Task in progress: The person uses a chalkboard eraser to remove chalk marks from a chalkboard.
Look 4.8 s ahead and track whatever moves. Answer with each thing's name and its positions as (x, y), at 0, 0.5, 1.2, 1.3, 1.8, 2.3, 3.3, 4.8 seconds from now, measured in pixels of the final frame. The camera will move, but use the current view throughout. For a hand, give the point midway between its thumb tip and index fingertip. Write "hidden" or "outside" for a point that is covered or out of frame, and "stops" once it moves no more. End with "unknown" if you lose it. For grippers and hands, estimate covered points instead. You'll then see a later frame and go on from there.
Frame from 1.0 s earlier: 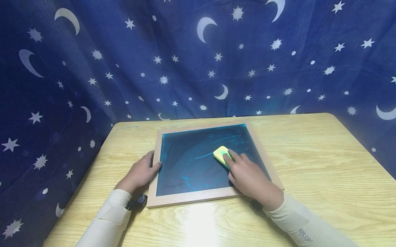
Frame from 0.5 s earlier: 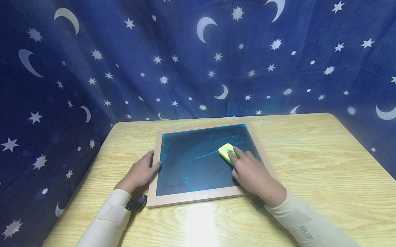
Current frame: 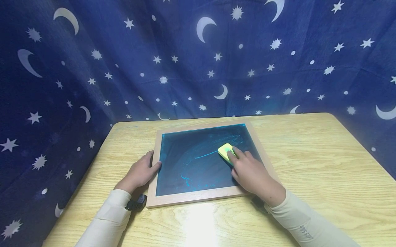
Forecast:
yellow chalkboard eraser: (228, 153) (223, 154) (211, 160) (209, 161) (198, 167) (203, 163) (227, 151) (217, 153)
right hand: (233, 160) (229, 163) (217, 168) (215, 169) (205, 175) (209, 170) (232, 158) (221, 163)

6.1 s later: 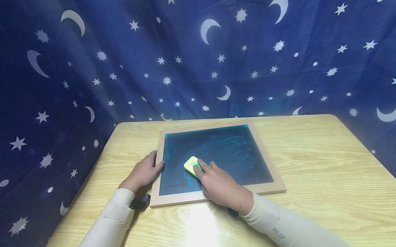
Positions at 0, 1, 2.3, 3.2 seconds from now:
yellow chalkboard eraser: (194, 166) (209, 157) (261, 142) (278, 148)
right hand: (199, 174) (213, 165) (264, 149) (281, 154)

